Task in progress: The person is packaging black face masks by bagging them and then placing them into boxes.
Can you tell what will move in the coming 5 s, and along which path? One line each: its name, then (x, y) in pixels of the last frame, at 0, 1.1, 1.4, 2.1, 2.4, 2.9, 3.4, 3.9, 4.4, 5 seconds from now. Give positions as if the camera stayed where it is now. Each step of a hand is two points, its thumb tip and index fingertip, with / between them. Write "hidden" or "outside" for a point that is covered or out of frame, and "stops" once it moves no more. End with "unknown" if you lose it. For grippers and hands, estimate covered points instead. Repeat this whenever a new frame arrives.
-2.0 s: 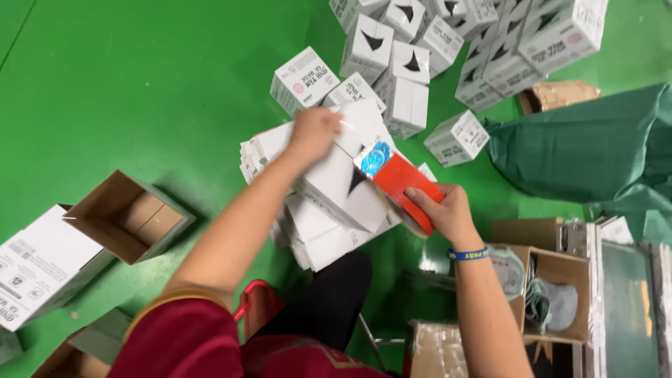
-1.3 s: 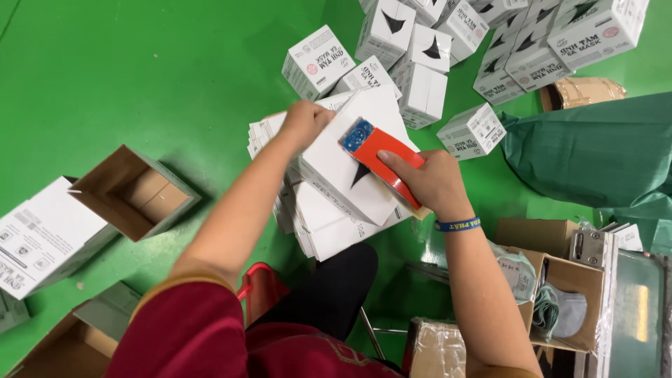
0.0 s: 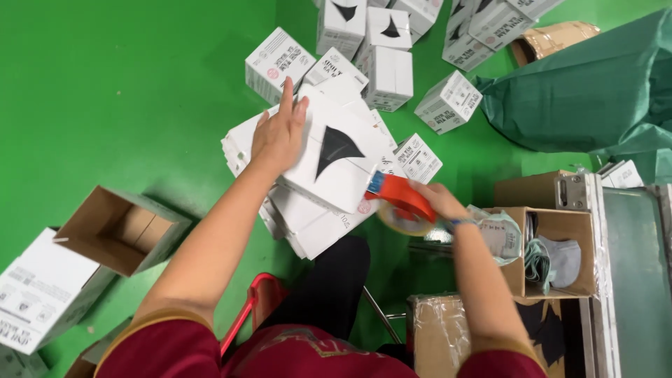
orange tape dispenser: (401, 202) (396, 179) stops
closed white box with mask picture: (331, 155) (333, 205) (410, 71) hidden hidden hidden hidden hidden hidden hidden
open white cardboard box: (121, 229) (121, 229) (121, 229) (104, 205) (194, 153) (327, 161) (312, 130) hidden hidden hidden
left hand: (301, 104)/(284, 74) (269, 185)/(283, 177) (376, 65)/(377, 43) (164, 207)/(156, 204) (303, 205)/(295, 204) (319, 249)/(338, 217) (321, 182)/(303, 171) (435, 244)/(444, 229) outside outside
right hand: (412, 182)/(410, 200) (389, 224)/(370, 208) (441, 223)/(416, 218) unknown

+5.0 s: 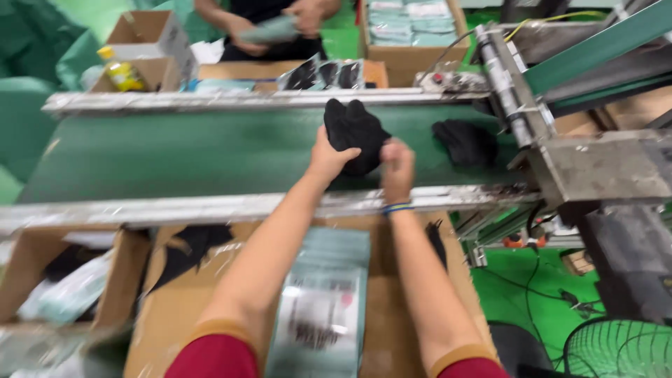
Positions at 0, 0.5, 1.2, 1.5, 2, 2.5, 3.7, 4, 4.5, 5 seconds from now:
stack of black masks: (355, 136) (202, 376) outside outside outside outside outside outside outside outside
light blue zip pouch: (318, 320) (318, 320) (318, 320) (318, 320) (303, 309) (307, 308) outside outside outside outside
left hand: (358, 153)/(331, 124) outside/(187, 337) outside outside outside outside outside outside outside outside
right hand: (389, 153)/(389, 146) outside/(218, 365) outside outside (304, 377)/(295, 357) (293, 369)/(274, 365) outside outside outside outside

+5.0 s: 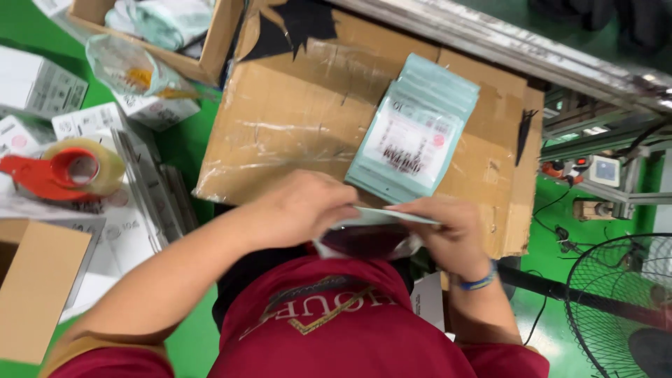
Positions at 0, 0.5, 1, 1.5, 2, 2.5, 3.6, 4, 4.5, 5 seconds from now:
stack of black masks: (363, 239) (289, 128) (286, 126) stops
light blue zip pouch: (368, 231) (289, 127) (283, 110) stops
stack of black masks: (572, 11) outside outside (446, 59) (305, 209) (330, 217) (369, 248) (356, 196) (382, 232) (374, 271)
light blue zip pouch: (406, 145) (406, 145) (406, 145) (406, 145) (406, 145) (406, 145) (406, 152) (403, 160) (367, 239) (378, 259)
left hand: (352, 218)/(347, 208) (348, 83)/(353, 52) outside (407, 111)/(413, 82) (305, 225)/(299, 185) (319, 221)/(318, 186) (364, 247)/(371, 225) (356, 192)/(358, 177) (370, 262)/(383, 241) (363, 247)/(357, 234)
right hand: (407, 210)/(397, 201) (578, 20)/(602, 20) (504, 0)/(511, 4) (461, 106)/(475, 62) (317, 230)/(314, 180) (330, 217)/(325, 194) (399, 176)/(394, 166) (397, 183)/(388, 171) (344, 277)/(343, 257) (378, 238)/(375, 234)

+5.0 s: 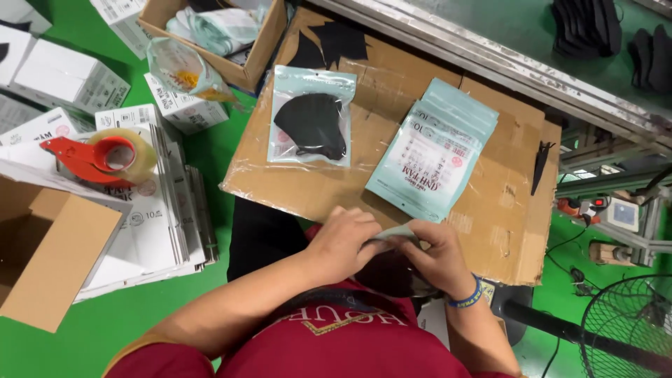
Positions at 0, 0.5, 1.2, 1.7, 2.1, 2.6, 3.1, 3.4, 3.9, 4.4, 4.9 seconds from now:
stack of black masks: (391, 273) (367, 249) (332, 103) (320, 89) stops
light blue zip pouch: (394, 262) (365, 239) (330, 85) (319, 82) stops
stack of black masks: (586, 27) (586, 27) (588, 30) outside (487, 58) (337, 194) (353, 213) (363, 274) (398, 270) (384, 223) (382, 180)
light blue zip pouch: (425, 163) (425, 163) (425, 163) (425, 163) (425, 163) (425, 163) (425, 163) (425, 163) (434, 158) (428, 161) (404, 182)
left hand: (384, 245)/(380, 232) (365, 202)/(354, 194) (349, 135)/(375, 85) outside (471, 85)/(486, 19) (329, 213)/(324, 164) (336, 243)/(328, 190) (347, 269)/(362, 237) (381, 264)/(389, 245) (375, 225)/(383, 213) (373, 188)/(372, 177)
right hand: (397, 239)/(395, 236) (411, 200)/(407, 198) (583, 47)/(617, 42) (523, 23)/(528, 17) (477, 117)/(492, 91) (341, 204)/(337, 168) (341, 234)/(335, 209) (383, 230)/(386, 211) (425, 205)/(426, 194) (428, 193)/(414, 188) (365, 209)/(369, 175)

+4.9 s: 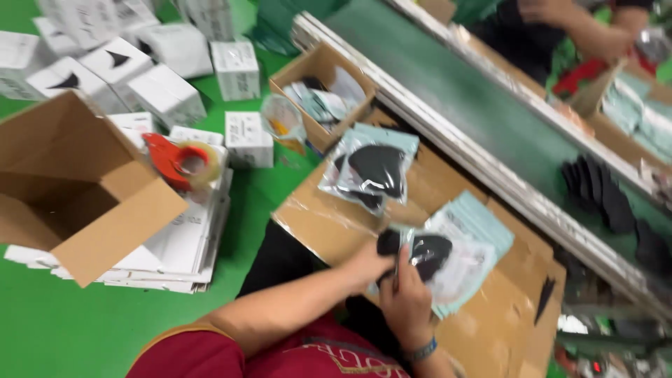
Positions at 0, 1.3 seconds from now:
stack of black masks: (416, 252) (392, 323)
light blue zip pouch: (430, 262) (393, 312)
left hand: (403, 258)/(403, 249) (383, 281)/(372, 276)
right hand: (395, 273)/(408, 243) (437, 295)/(434, 294)

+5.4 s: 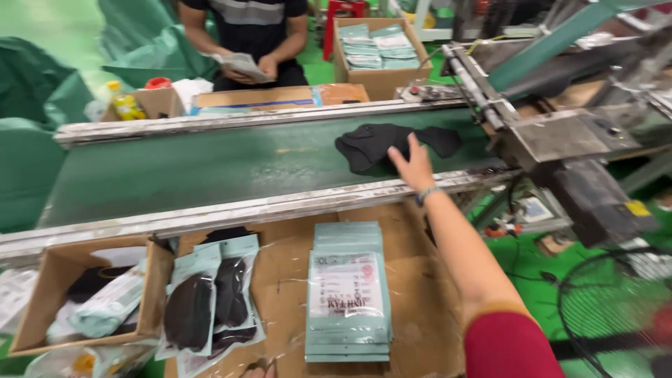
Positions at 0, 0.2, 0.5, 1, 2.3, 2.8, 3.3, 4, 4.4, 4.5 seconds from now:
right hand: (392, 153)/(413, 135) (373, 150)/(393, 141) (345, 162)/(367, 152) (352, 159)/(372, 152) outside/(276, 376) outside outside (359, 322)/(357, 308) (372, 318)/(365, 307) (370, 322)/(361, 308)

